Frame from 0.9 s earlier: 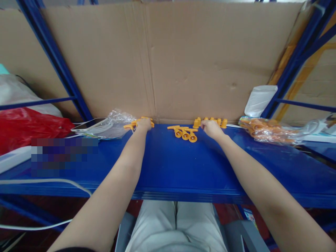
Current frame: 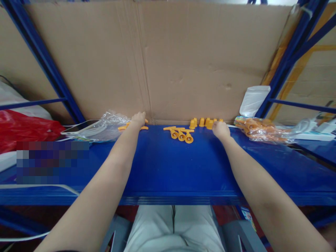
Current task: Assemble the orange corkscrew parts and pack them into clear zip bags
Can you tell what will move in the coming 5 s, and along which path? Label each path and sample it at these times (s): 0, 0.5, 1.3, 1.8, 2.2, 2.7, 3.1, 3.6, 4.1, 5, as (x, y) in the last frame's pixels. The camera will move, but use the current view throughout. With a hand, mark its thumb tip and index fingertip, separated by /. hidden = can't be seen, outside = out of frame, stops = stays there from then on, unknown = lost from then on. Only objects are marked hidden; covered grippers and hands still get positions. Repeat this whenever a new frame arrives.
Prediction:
orange T-handle with metal screw: (144, 120) (155, 107) (165, 129) (165, 130) (166, 130) (167, 129) stops
orange corkscrew sleeve: (209, 124) (209, 124) (210, 123) (194, 122) (192, 128) (190, 129) (186, 129) (187, 129) stops
left hand: (144, 122)/(144, 117) (155, 104)/(154, 108) (163, 128)/(164, 129) (164, 129)/(165, 129) (167, 129)/(165, 129) (167, 128)/(167, 129) (169, 128)/(169, 129) stops
right hand: (214, 125)/(212, 127) (216, 131)/(211, 128) (208, 126)/(208, 123) (193, 124)/(196, 118) (192, 131)/(191, 125) (190, 133)/(189, 127) (186, 128)/(185, 126) (188, 116)/(189, 128) (190, 113)/(190, 128) (185, 121)/(188, 127)

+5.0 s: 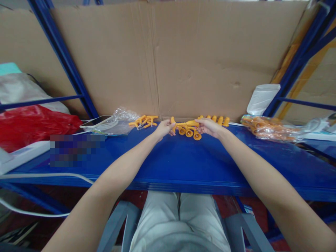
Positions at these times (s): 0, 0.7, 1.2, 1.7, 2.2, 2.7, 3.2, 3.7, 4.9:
right hand: (192, 118)/(195, 123) (195, 113)/(197, 125) (193, 117)/(198, 127) (194, 113)/(194, 125) (192, 118)/(196, 125) (194, 114)/(195, 127) (195, 113)/(194, 127) (192, 124)/(194, 125) (194, 126)/(193, 122)

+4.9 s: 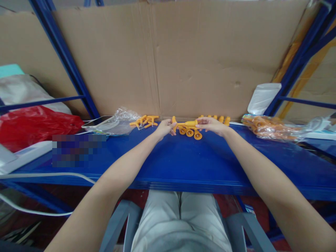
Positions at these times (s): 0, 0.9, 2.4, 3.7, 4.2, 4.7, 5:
assembled orange corkscrew: (183, 130) (183, 130) (186, 130) (195, 131) stops
assembled orange corkscrew: (198, 135) (198, 135) (200, 134) (210, 136) stops
orange corkscrew sleeve: (191, 123) (190, 123) (180, 130) (188, 132) stops
orange T-handle with metal screw: (153, 118) (153, 118) (153, 118) hidden (160, 122) (164, 124) (170, 127)
left hand: (177, 123)/(176, 124) (175, 122)/(175, 122) (182, 128)/(184, 129) unknown
right hand: (195, 126)/(193, 122) (191, 125)/(192, 125) (206, 129)/(201, 131) (218, 127)/(216, 127) stops

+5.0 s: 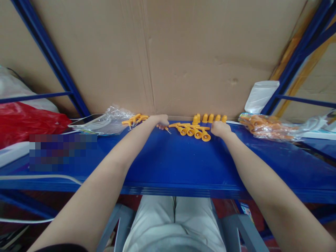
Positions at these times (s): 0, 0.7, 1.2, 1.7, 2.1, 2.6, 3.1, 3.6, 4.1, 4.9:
orange corkscrew sleeve: (195, 120) (195, 120) (195, 120) (195, 120) (194, 122) (194, 121) (194, 122) (197, 111) (199, 122) (202, 125)
left hand: (166, 127)/(165, 129) (162, 125)/(164, 125) (162, 121)/(162, 120) (166, 117)/(165, 118) (164, 123)/(162, 123) (166, 123)/(163, 123) (167, 123)/(164, 123) (167, 123)/(164, 123) (167, 123)/(164, 124) (171, 128)/(168, 125)
right hand: (213, 127)/(212, 126) (223, 126)/(221, 123) (219, 127)/(217, 125) (202, 122)/(195, 122) (192, 123)/(190, 123) (190, 122)/(189, 121) (188, 123)/(189, 121) (195, 115)/(195, 113) (199, 125)/(200, 120) (205, 127)/(201, 123)

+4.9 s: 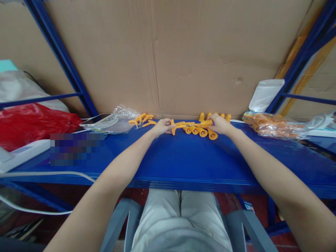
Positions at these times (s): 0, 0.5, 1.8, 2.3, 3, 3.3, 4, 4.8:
orange corkscrew sleeve: (207, 123) (202, 123) (196, 123) stops
right hand: (210, 126)/(205, 122) (203, 125)/(198, 121) (197, 126)/(194, 117) (196, 127)/(195, 121) (195, 121)/(195, 119) (195, 116)/(198, 123) (194, 120)/(196, 123) (196, 115)/(200, 127)

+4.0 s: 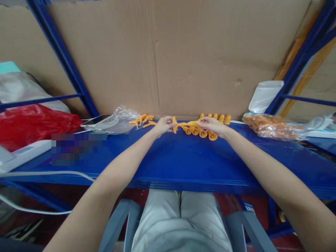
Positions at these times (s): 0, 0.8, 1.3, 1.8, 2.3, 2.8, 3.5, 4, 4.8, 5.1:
right hand: (194, 121)/(196, 124) (196, 116)/(200, 127) (196, 117)/(198, 128) (193, 119)/(195, 123) (195, 115)/(198, 128) (194, 120)/(196, 127) (193, 120)/(197, 125) (196, 113)/(198, 126) stops

